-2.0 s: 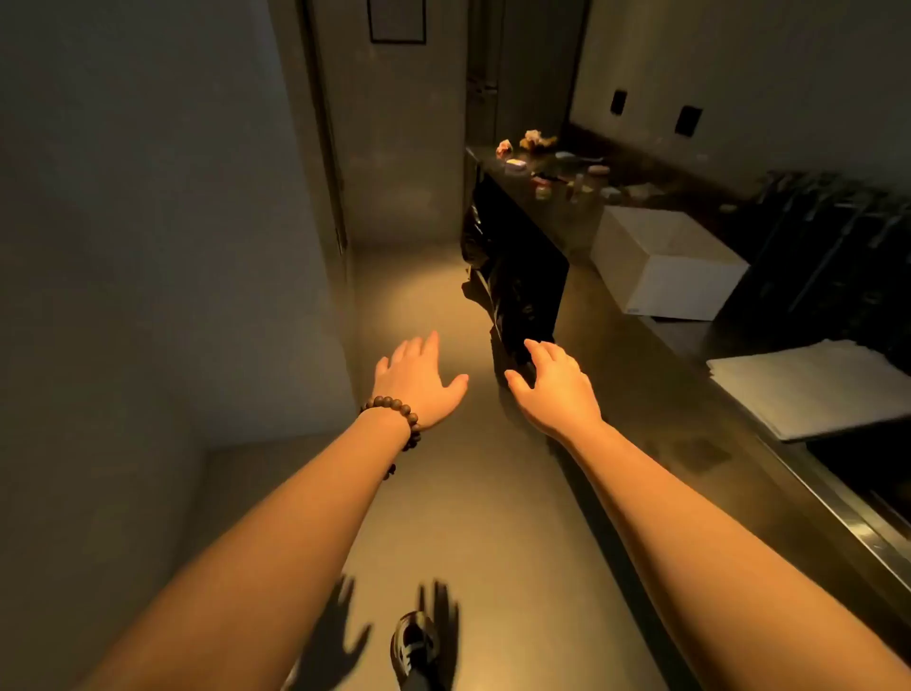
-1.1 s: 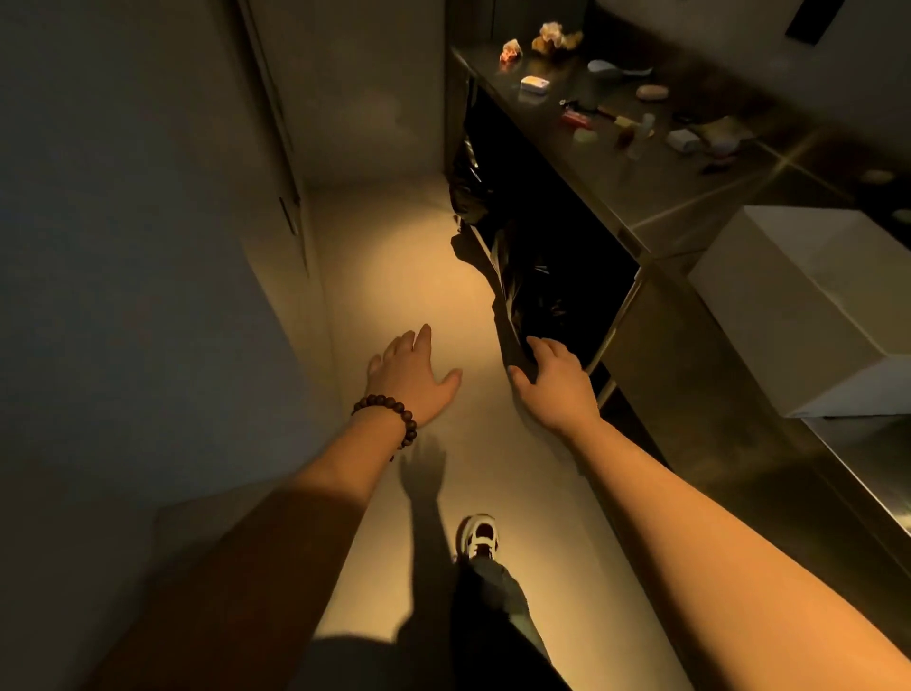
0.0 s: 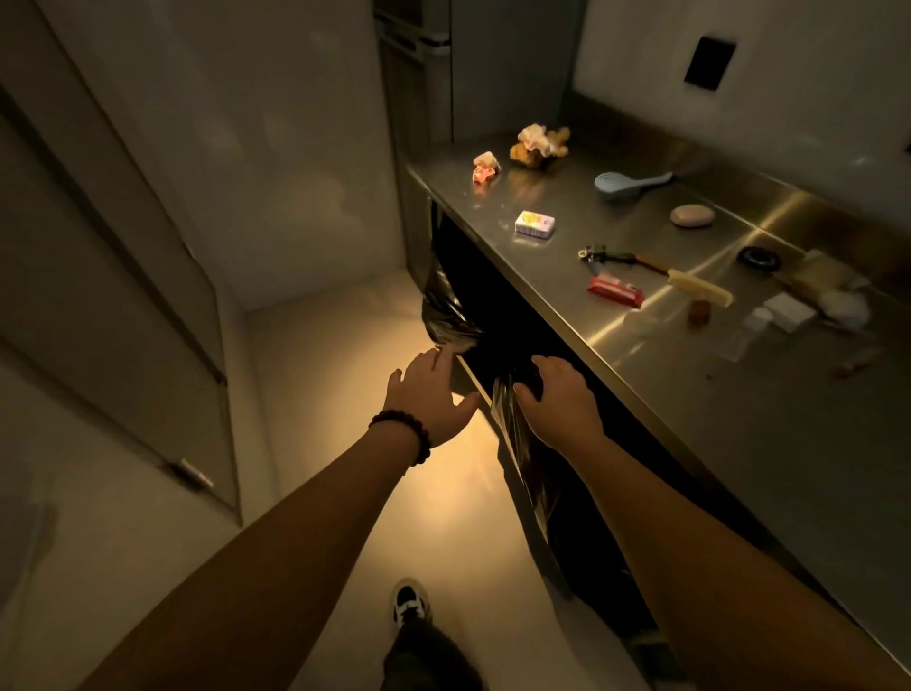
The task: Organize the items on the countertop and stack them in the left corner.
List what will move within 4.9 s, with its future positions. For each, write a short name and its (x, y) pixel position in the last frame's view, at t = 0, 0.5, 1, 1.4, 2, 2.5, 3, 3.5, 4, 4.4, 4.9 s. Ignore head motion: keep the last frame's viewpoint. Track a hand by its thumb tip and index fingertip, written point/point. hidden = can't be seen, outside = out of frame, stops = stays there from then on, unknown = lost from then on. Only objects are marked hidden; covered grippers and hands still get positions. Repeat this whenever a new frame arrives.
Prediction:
red checkered hair accessory: (484, 170) (484, 170) (484, 170) (484, 170) (484, 170) (487, 182) (503, 145) (542, 113) (550, 128) (574, 130) (570, 130)
cartoon tissue pack: (534, 224) (534, 224) (534, 224) (534, 224) (534, 224) (531, 223) (531, 181) (561, 122) (572, 143) (591, 137) (589, 137)
teddy bear with pale scrunchie: (539, 144) (539, 144) (539, 144) (539, 144) (539, 144) (539, 144) (539, 144) (539, 144) (552, 140) (572, 139) (563, 129)
left hand: (475, 389)/(447, 341) (466, 254)/(454, 222) (499, 203)/(496, 180) (538, 183)/(543, 162) (516, 168)/(528, 156) (485, 183)/(499, 170) (496, 139)/(505, 136) (539, 111)/(543, 98) (553, 128)/(558, 121) (579, 130)/(585, 128) (599, 132)/(615, 119)
right hand: (517, 381)/(535, 352) (500, 251)/(518, 241) (530, 209)/(548, 203) (563, 191)/(585, 188) (538, 187)/(562, 183) (517, 219)/(551, 216) (519, 184)/(542, 174) (551, 126)/(570, 115) (546, 156)/(563, 141) (577, 145)/(592, 135) (602, 150)/(636, 139)

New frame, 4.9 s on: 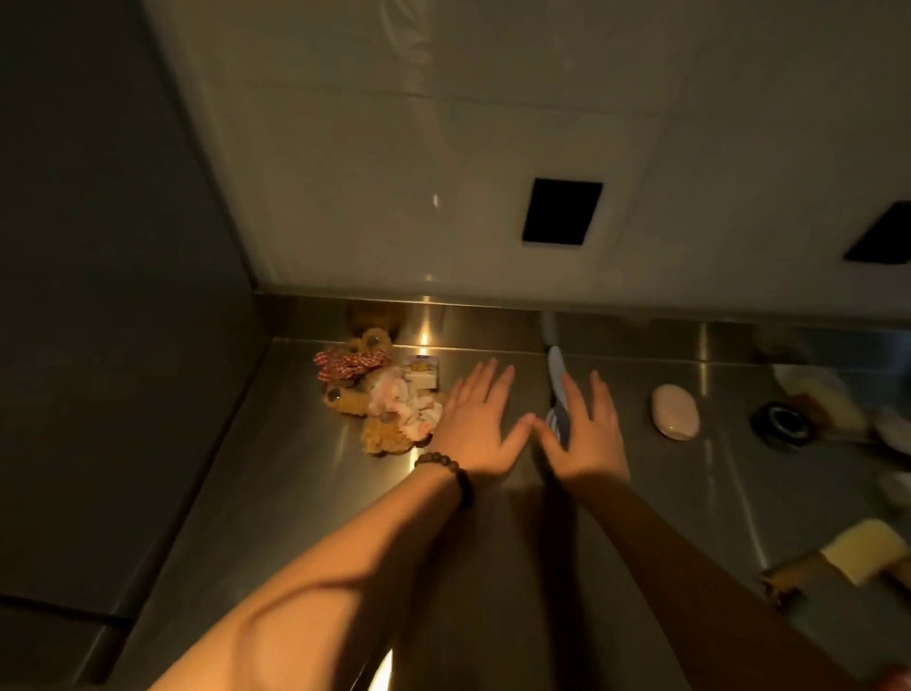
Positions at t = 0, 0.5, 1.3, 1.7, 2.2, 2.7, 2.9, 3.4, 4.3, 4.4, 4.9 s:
blue hairbrush: (558, 413) (552, 432) (459, 426) stops
pink oval case: (675, 412) (675, 412) (675, 412) (675, 412) (685, 412) (635, 404) (553, 366) (379, 350) (367, 356) stops
round black compact: (781, 425) (781, 425) (781, 425) (781, 425) (775, 418) (711, 408) (602, 374) (418, 347) (407, 355) stops
left hand: (531, 413)/(509, 361) (568, 472)/(546, 416) (493, 458)/(454, 417) (645, 442)/(620, 395) (713, 443)/(678, 373) (662, 428)/(625, 370) (578, 389)/(542, 335) (408, 375)/(364, 323) (434, 377)/(402, 335) (476, 396)/(445, 347) (734, 561)/(684, 473)
right hand: (534, 421)/(564, 372) (564, 436)/(563, 412) (473, 420)/(467, 392) (642, 419)/(643, 384) (745, 428)/(771, 389) (701, 414)/(711, 389) (592, 383)/(597, 352) (410, 361)/(412, 329) (441, 366)/(443, 323) (485, 379)/(490, 335) (777, 537)/(787, 481)

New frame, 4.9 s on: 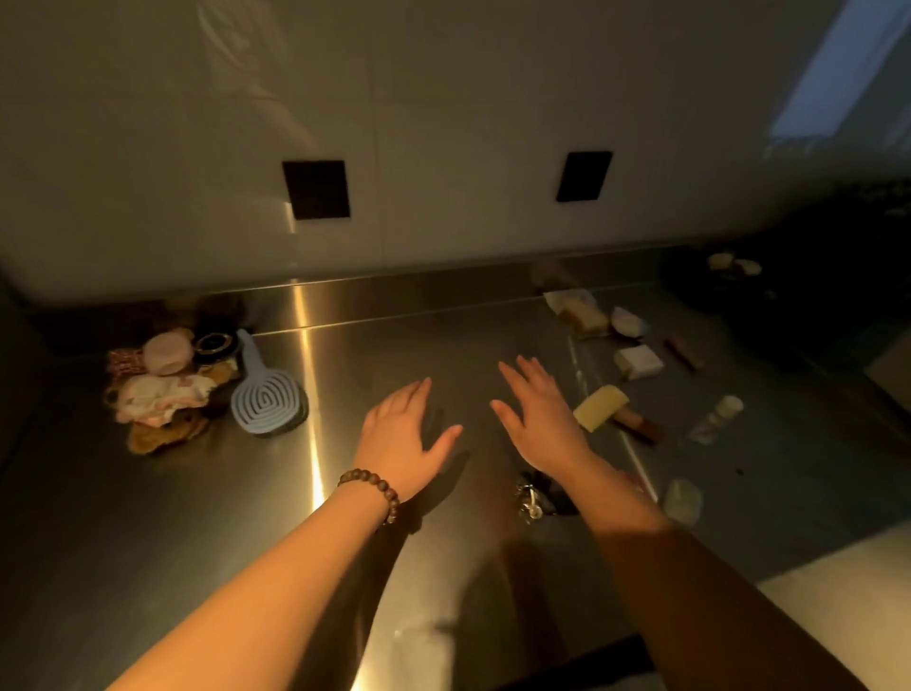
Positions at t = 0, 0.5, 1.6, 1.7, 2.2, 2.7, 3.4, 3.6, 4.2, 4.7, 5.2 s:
keychain with green strap and tag: (537, 499) (554, 496) (408, 538) (369, 549) (185, 511) (139, 480) (141, 451) (119, 455) stops
red snack packet: (615, 494) (615, 494) (471, 521) (433, 527) (228, 494) (193, 466) (206, 460) (197, 456) (176, 464) stops
translucent green case: (682, 500) (682, 500) hidden hidden hidden hidden hidden (213, 425) (231, 430) stops
brown cosmetic tube: (636, 423) (636, 423) (636, 423) (636, 423) (636, 423) (636, 423) (636, 423) (636, 423) (636, 423) (660, 405) (687, 385)
left hand: (459, 420)/(428, 371) (630, 521)/(571, 448) (420, 549)/(412, 527) (374, 563)/(367, 539) (156, 514)/(160, 491) (144, 492)/(72, 468) (155, 452)/(99, 434) (172, 452)/(121, 426) (507, 450)/(457, 420) (606, 432)/(563, 393) (580, 425)/(567, 425)
right hand: (494, 398)/(502, 359) (663, 511)/(665, 439) (474, 553)/(458, 509) (436, 562)/(417, 519) (199, 525)/(196, 487) (148, 519)/(165, 478) (178, 476)/(169, 424) (195, 461)/(191, 411) (511, 442)/(506, 400) (628, 434)/(624, 398) (634, 430)/(615, 401)

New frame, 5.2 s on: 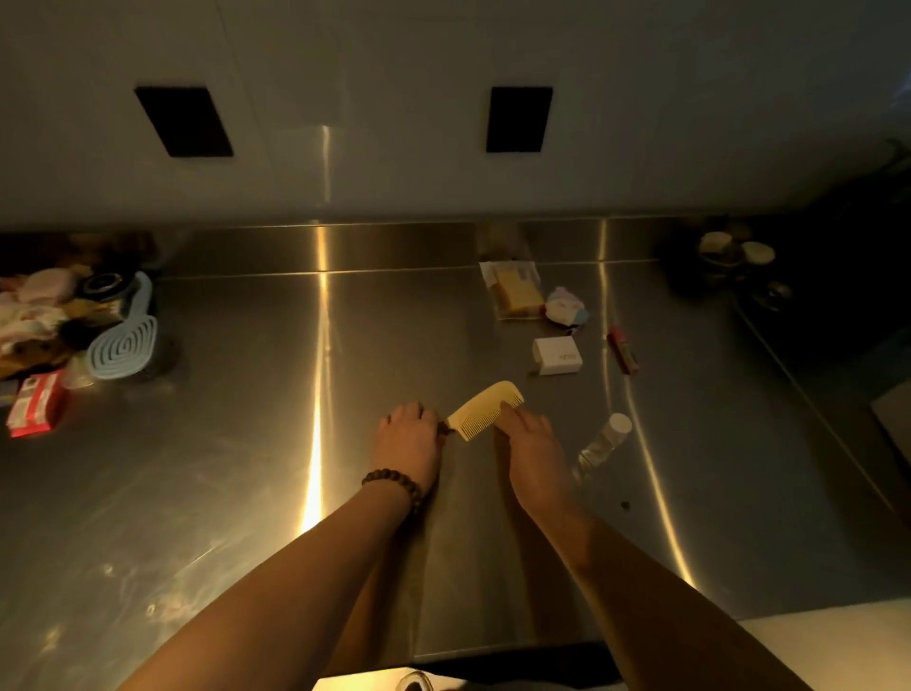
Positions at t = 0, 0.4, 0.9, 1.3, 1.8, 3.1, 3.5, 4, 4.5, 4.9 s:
yellow comb with wooden handle: (478, 413) (525, 368) (546, 392) (537, 392) (502, 391) (115, 307) (114, 303) (125, 309) stops
brown cosmetic tube: (553, 395) (575, 376) (647, 459) (627, 448) (603, 440) (163, 333) (148, 289) (182, 265) (183, 268) (176, 275)
clear bottle with white cap: (604, 442) (604, 442) (604, 442) (606, 437) (585, 431) (140, 327) (126, 282) (164, 259) (161, 258) (153, 256)
left hand: (443, 420)/(436, 417) (492, 395)/(480, 389) (516, 408)/(503, 405) (506, 408)/(494, 405) (475, 414)/(463, 414) (57, 339)/(72, 323) (69, 324)/(73, 299) (93, 333)/(54, 289) (99, 338)/(71, 300) (84, 329)/(62, 292)
right hand: (510, 435)/(499, 399) (566, 383)/(571, 352) (624, 470)/(632, 451) (594, 456)/(644, 413) (572, 438)/(579, 413) (131, 338)/(149, 311) (124, 298)/(120, 274) (159, 269)/(163, 255) (156, 280)/(170, 262) (143, 290)/(171, 256)

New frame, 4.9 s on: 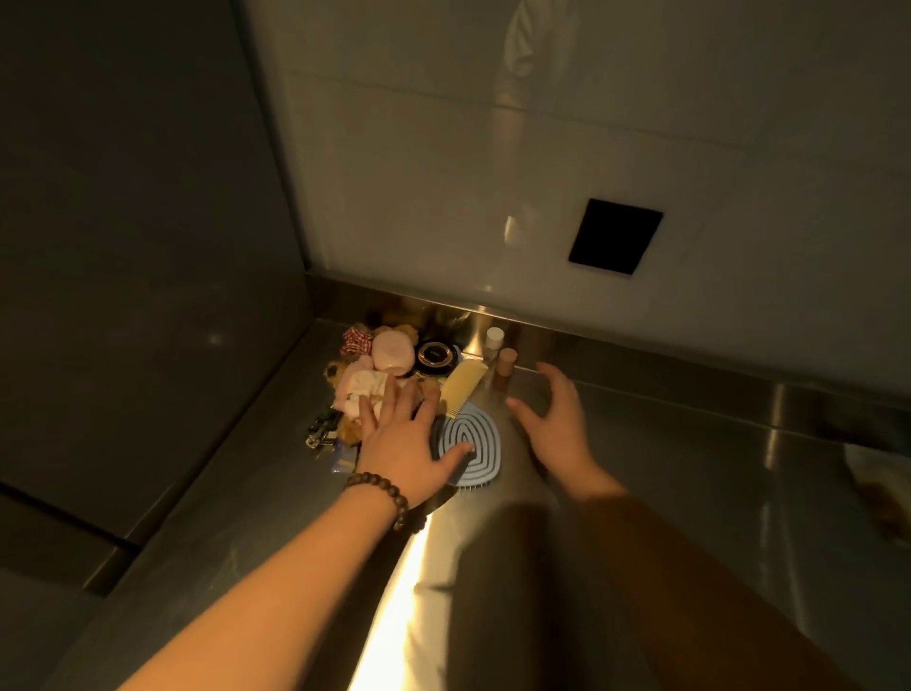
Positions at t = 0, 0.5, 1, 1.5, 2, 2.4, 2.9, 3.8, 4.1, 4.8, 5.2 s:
small white box: outside outside outside outside outside (905, 558) (861, 544) (549, 442) (525, 409) (510, 397) (510, 398)
pink lip gloss tube: outside outside outside outside outside outside outside (618, 417) (564, 387) (523, 369) (523, 346)
pastel cartoon pouch: outside outside outside outside outside outside outside (628, 446) (570, 411) (526, 393) (530, 391)
left hand: (471, 440)/(438, 380) (697, 584)/(654, 489) outside/(885, 569) outside outside outside/(896, 524) (903, 571)/(854, 514) (565, 461)/(541, 418) (531, 424)/(520, 390) (518, 400)/(499, 368) (525, 405)/(493, 358)
right hand: (510, 398)/(536, 362) (721, 586)/(755, 549) outside outside outside outside outside (601, 455)/(615, 409) (547, 422)/(562, 380) (532, 382)/(525, 367) (527, 355)/(524, 343)

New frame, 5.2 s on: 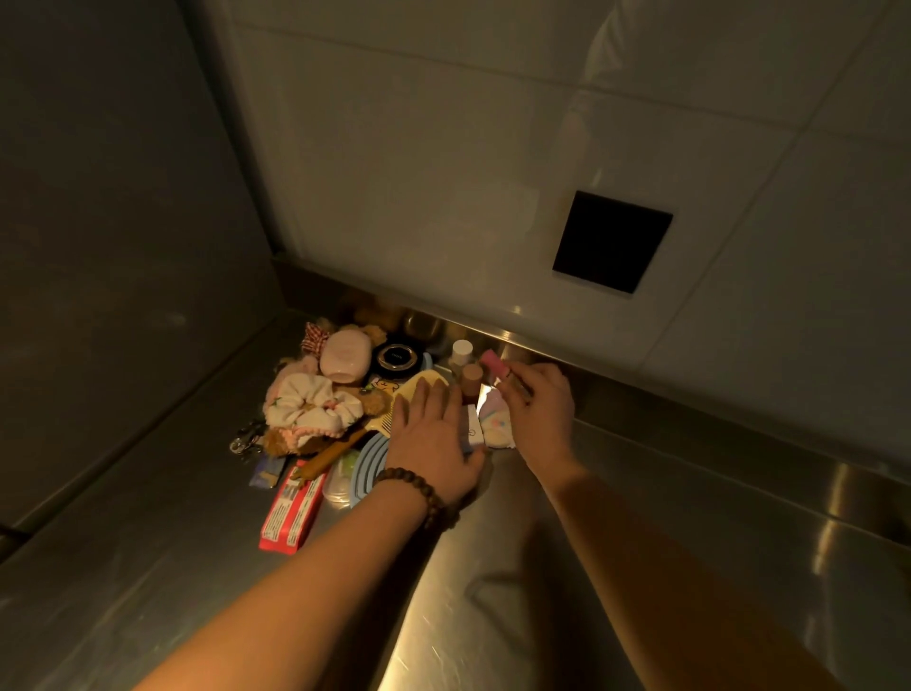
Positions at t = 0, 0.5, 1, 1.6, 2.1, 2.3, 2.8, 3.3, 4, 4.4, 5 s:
wrapped yellow cake: outside outside outside outside outside outside outside outside (418, 493) (371, 362) (399, 360)
thin pink pen-like stick: hidden hidden hidden hidden hidden hidden outside outside (582, 586) (481, 456) (434, 409)
left hand: (485, 438)/(458, 376) (483, 448)/(453, 385) (536, 471)/(500, 393) outside outside outside outside outside (440, 588)/(393, 514) (367, 408)/(343, 356) (397, 388)/(383, 336)
right hand: (499, 378)/(500, 362) (487, 378)/(487, 377) (550, 414)/(551, 392) outside outside outside outside outside (602, 600)/(590, 596) (486, 465)/(481, 456) (430, 412)/(440, 414)

